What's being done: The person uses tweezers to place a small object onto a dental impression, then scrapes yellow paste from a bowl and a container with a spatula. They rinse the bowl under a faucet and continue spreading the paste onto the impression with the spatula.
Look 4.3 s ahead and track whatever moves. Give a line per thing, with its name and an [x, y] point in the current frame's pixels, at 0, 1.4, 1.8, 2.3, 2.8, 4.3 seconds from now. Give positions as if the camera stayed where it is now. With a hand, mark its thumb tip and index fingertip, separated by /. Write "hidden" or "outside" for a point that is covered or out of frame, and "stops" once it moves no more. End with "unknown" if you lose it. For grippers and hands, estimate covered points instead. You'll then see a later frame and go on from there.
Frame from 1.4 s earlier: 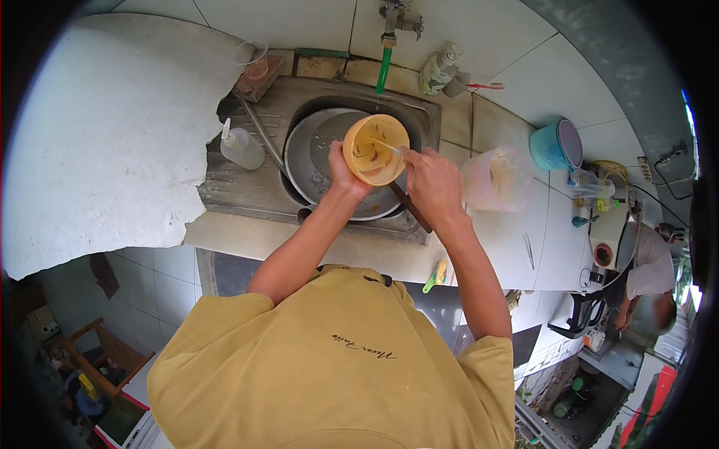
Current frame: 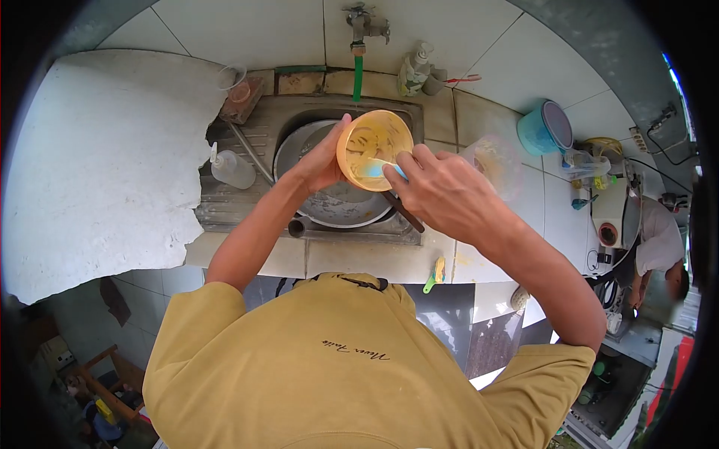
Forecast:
orange mixing bowl: [375, 150] [350, 157] [346, 163] [342, 173] [360, 187] [325, 169]
blue spatula: [382, 169] [359, 170] [358, 155] [370, 161] [374, 192] [354, 199]
left hand: [343, 108]/[376, 121] [322, 135]/[350, 125] [315, 145]/[346, 133] [311, 152]/[337, 141] [325, 170]/[347, 159] [300, 162]/[320, 146]
right hand: [417, 182]/[408, 165] [397, 185]/[378, 164] [391, 184]/[369, 160] [391, 185]/[386, 168] [387, 206]/[387, 199] [401, 128]/[400, 121]

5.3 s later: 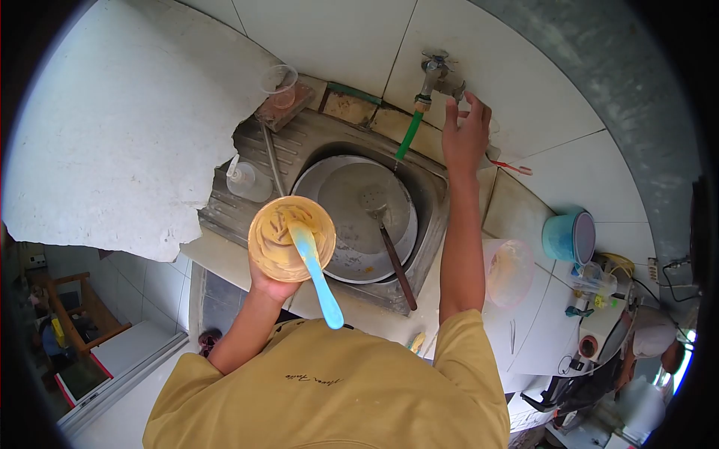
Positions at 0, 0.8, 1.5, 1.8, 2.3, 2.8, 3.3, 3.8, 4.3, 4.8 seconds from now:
orange mixing bowl: [291, 238] [265, 259] [273, 260] [259, 264] [266, 263] [303, 253] [318, 255] [345, 260] [395, 330] [408, 309]
blue spatula: [317, 272] [291, 291] [296, 294] [286, 299] [289, 297] [305, 264] [349, 256] [359, 265] [411, 332] [429, 350]
left hand: [259, 222]/[289, 210] [236, 245]/[260, 230] [243, 246]/[267, 233] [236, 248]/[265, 236] [233, 246]/[254, 232] [267, 225]/[297, 219] [284, 223]/[312, 219] [309, 223]/[340, 214] [392, 292]/[413, 302] [376, 284]/[418, 284]
right hand: [450, 97]/[464, 97] [387, 166]/[385, 164] [454, 100]/[465, 101] [427, 54]/[426, 55] [427, 108]/[404, 122] [330, 298]/[322, 273] [369, 280]/[364, 258] [388, 293]/[379, 269] [448, 336]/[441, 322] [459, 370]/[448, 354]

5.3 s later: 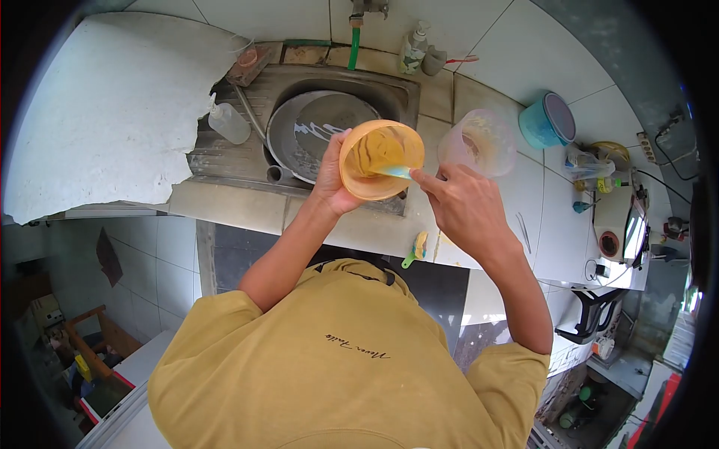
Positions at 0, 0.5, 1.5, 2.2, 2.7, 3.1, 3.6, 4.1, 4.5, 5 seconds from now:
orange mixing bowl: [382, 161] [379, 168] [397, 200] [428, 214] [424, 204] [415, 197] [419, 175] [430, 186] stops
blue spatula: [404, 173] [397, 194] [423, 216] [454, 228] [435, 233] [430, 237] [442, 252] [470, 246] [438, 231] [442, 214]
left hand: [348, 124]/[384, 123] [347, 144]/[377, 137] [361, 179]/[393, 172] [403, 191]/[430, 185] [400, 174]/[425, 175] [392, 169]/[413, 169] [392, 155]/[420, 147] [400, 153]/[431, 149] [398, 165]/[423, 163] [401, 156]/[433, 156]
right hand: [438, 185]/[417, 164] [413, 210]/[409, 200] [434, 231]/[432, 221] [469, 253]/[465, 233] [445, 255]/[443, 236] [439, 254]/[430, 241] [441, 277]/[451, 258] [480, 263]/[482, 250] [448, 241]/[440, 230] [467, 234]/[459, 214]

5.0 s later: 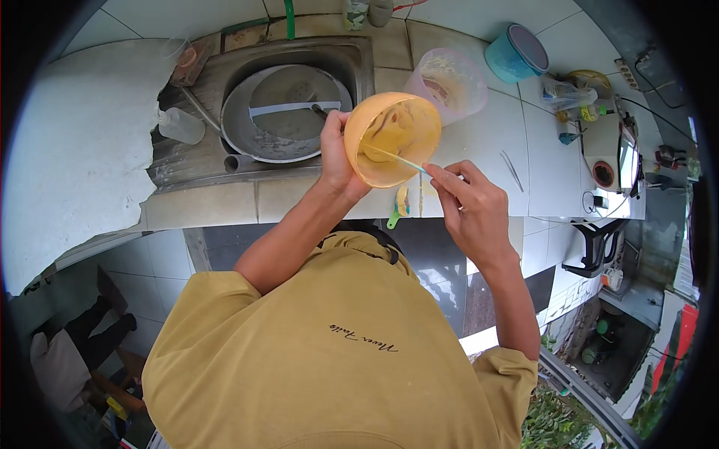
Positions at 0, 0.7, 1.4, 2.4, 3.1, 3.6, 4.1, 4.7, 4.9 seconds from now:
orange mixing bowl: [392, 139] [388, 141] [376, 111] [382, 141] [335, 168] [323, 174] [318, 180] [332, 185] [342, 188]
blue spatula: [410, 164] [411, 190] [421, 191] [408, 206] [414, 223] [411, 224] [417, 224] [407, 253] [431, 254]
left hand: [352, 110]/[387, 103] [355, 115]/[381, 111] [337, 98]/[369, 80] [349, 111]/[376, 104] [303, 144]/[326, 138] [294, 150]/[321, 144] [295, 159]/[322, 150] [301, 167]/[328, 159] [310, 175]/[342, 164]
right hand: [444, 181]/[430, 161] [425, 205]/[415, 195] [427, 222]/[429, 196] [423, 215]/[414, 206] [415, 237]/[421, 229] [414, 238]/[417, 227] [417, 238]/[422, 228] [416, 266]/[417, 254] [435, 270]/[440, 256]

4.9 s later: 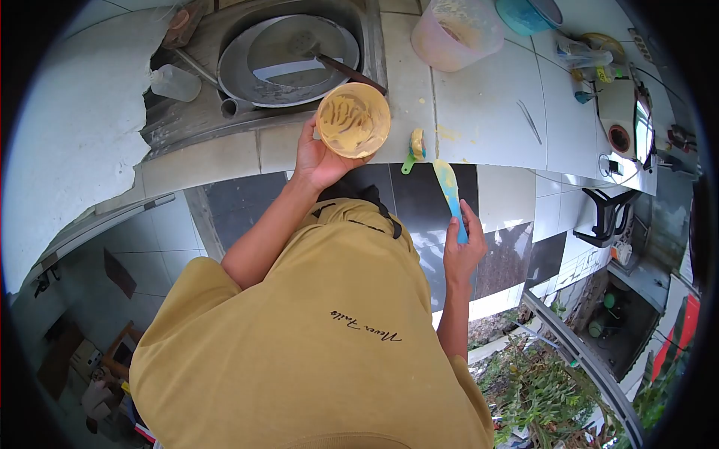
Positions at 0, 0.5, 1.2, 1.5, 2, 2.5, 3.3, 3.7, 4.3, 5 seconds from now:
blue spatula: [452, 199] [462, 205] [469, 203] [464, 192] [471, 186] [434, 191] [427, 175] [372, 161] [432, 149] [417, 143]
green dental impression tray: [415, 149] [415, 149] [419, 150] [429, 150] [431, 150] [435, 140] [360, 103] [297, 88] [332, 91] [357, 103]
left hand: [316, 112]/[351, 101] [323, 117]/[354, 114] [409, 162]/[411, 171] [412, 161]/[415, 173] [411, 162]/[418, 176] [412, 152]/[420, 167] [356, 122]/[368, 135] [307, 102]/[320, 109] [335, 111]/[352, 120] [358, 131]/[372, 140]
right hand: [457, 216]/[462, 200] [466, 220]/[472, 207] [471, 220]/[478, 207] [470, 211]/[475, 195] [474, 204]/[480, 189] [447, 199]/[430, 194] [440, 190]/[428, 184] [387, 177]/[385, 159] [446, 174]/[449, 151] [441, 170]/[439, 146]

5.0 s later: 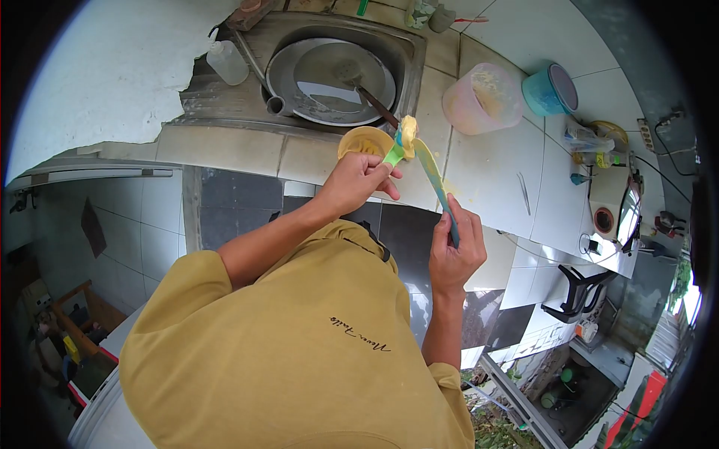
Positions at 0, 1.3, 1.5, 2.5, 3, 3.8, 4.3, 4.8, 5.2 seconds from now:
blue spatula: [437, 185] [436, 192] [437, 190] [442, 181] [447, 182] [455, 184] [454, 180] [443, 195] [442, 204]
green dental impression tray: [404, 139] [404, 142] [405, 142] [406, 152] [406, 157] [412, 158] [411, 160] [409, 154] [410, 152]
left hand: [389, 163]/[396, 174] [390, 164]/[399, 177] [390, 164]/[399, 177] [388, 176]/[393, 188] [382, 181]/[389, 193] [386, 180]/[389, 195] [383, 183]/[385, 198] [386, 177]/[389, 192] [387, 176]/[390, 191]

